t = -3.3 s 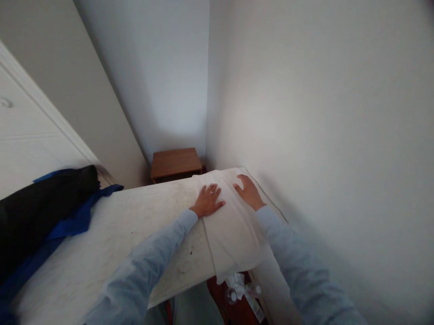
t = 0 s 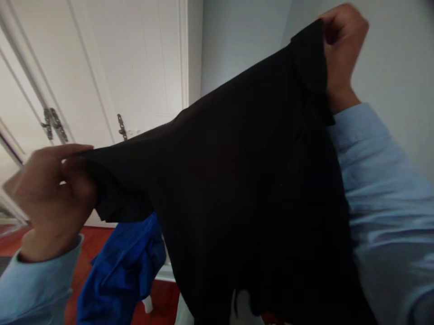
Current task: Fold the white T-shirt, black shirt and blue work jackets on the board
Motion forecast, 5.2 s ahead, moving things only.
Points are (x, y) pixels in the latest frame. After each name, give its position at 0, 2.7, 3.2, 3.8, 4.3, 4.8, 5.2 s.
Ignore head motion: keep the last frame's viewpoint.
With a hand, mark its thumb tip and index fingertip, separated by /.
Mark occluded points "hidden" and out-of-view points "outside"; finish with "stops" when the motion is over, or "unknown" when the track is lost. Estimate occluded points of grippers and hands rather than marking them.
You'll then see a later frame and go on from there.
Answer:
black collared shirt: (244, 190) (236, 243) (236, 246) (234, 244) (231, 244) (229, 242) (227, 243)
left hand: (75, 163)/(92, 150) (172, 190)/(162, 192) (165, 204)/(162, 205) (149, 192)/(145, 187) (215, 209)/(212, 201) unknown
right hand: (346, 24)/(308, 50) (285, 201)/(284, 196) (253, 217)/(250, 212) (260, 230)/(256, 223) (238, 217)/(235, 207) (240, 198)/(236, 195) (239, 199)/(234, 194)

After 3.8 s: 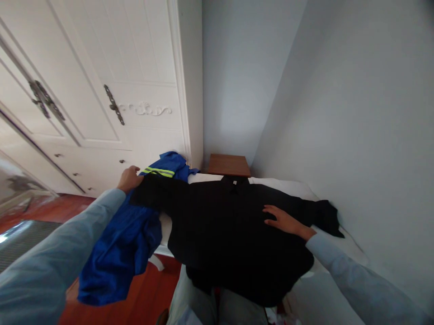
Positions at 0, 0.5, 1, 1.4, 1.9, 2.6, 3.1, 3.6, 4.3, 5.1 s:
black collared shirt: (234, 233) (231, 232) stops
left hand: (142, 175)/(138, 170) (215, 195)/(213, 187) unknown
right hand: (265, 221)/(261, 212) (241, 206)/(238, 194) (245, 184)/(241, 181) (244, 185)/(239, 179) (230, 184)/(222, 178) (222, 185)/(220, 179) (245, 189)/(244, 181) (269, 201)/(269, 192) (326, 218)/(324, 222) (323, 210)/(324, 212)

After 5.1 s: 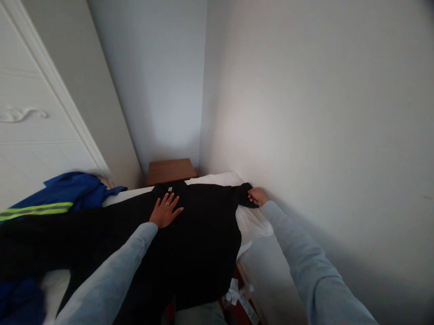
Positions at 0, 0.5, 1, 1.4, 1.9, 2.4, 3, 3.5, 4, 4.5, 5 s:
right hand: (246, 192)/(247, 193) (249, 194)/(248, 195) (247, 192)/(246, 192) (254, 180)/(256, 182) (252, 191)/(254, 182) (230, 201)/(232, 194) (255, 203)/(260, 200) (255, 202)/(257, 203) (255, 195)/(257, 197) (211, 226)/(204, 222) (223, 221)/(215, 208)

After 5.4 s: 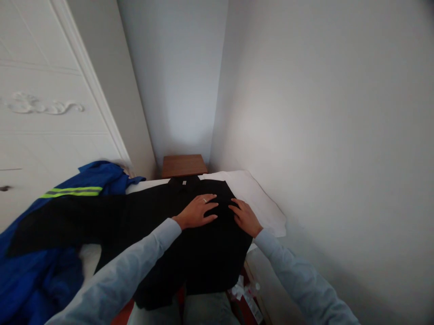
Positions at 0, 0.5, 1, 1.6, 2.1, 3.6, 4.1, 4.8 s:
left hand: (214, 216)/(217, 203) (213, 211)/(217, 211) (215, 226)/(215, 213) (211, 217)/(213, 209) (214, 235)/(216, 229) (215, 228)/(215, 213) (213, 229)/(211, 214) (51, 222)/(25, 222)
right hand: (238, 215)/(227, 206) (247, 209)/(241, 206) (250, 211)/(241, 202) (242, 211)/(234, 210) (216, 195)/(214, 195) (212, 195)/(210, 188) (218, 195)/(219, 187) (218, 195)/(216, 188)

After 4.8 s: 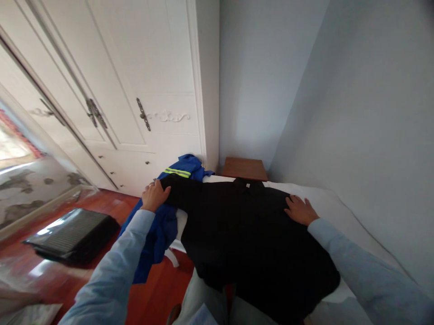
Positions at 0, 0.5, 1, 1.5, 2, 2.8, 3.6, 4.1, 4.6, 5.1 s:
left hand: (169, 186)/(159, 182) (174, 176)/(169, 179) (227, 215)/(230, 216) (205, 227)/(209, 217) (189, 215)/(194, 210) (188, 216)/(195, 210) (187, 219)/(194, 209) (207, 213)/(205, 201) (214, 224)/(204, 203) (215, 223)/(204, 203)
right hand: (284, 207)/(282, 199) (200, 215)/(195, 210) (225, 202)/(221, 201) (230, 212)/(235, 204) (241, 215)/(243, 209) (220, 192)/(217, 187) (210, 180)/(209, 184) (203, 205)/(198, 196) (226, 212)/(222, 200) (227, 221)/(223, 207)

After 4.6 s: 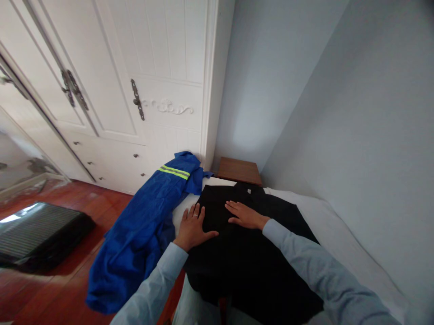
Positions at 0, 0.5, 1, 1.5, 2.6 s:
left hand: (216, 232)/(204, 208) (217, 232)/(204, 208) (217, 232)/(203, 207) (200, 225)/(197, 216) unknown
right hand: (229, 220)/(224, 206) (230, 230)/(225, 214) (230, 254)/(224, 231) (299, 282)/(291, 274) outside/(300, 324)

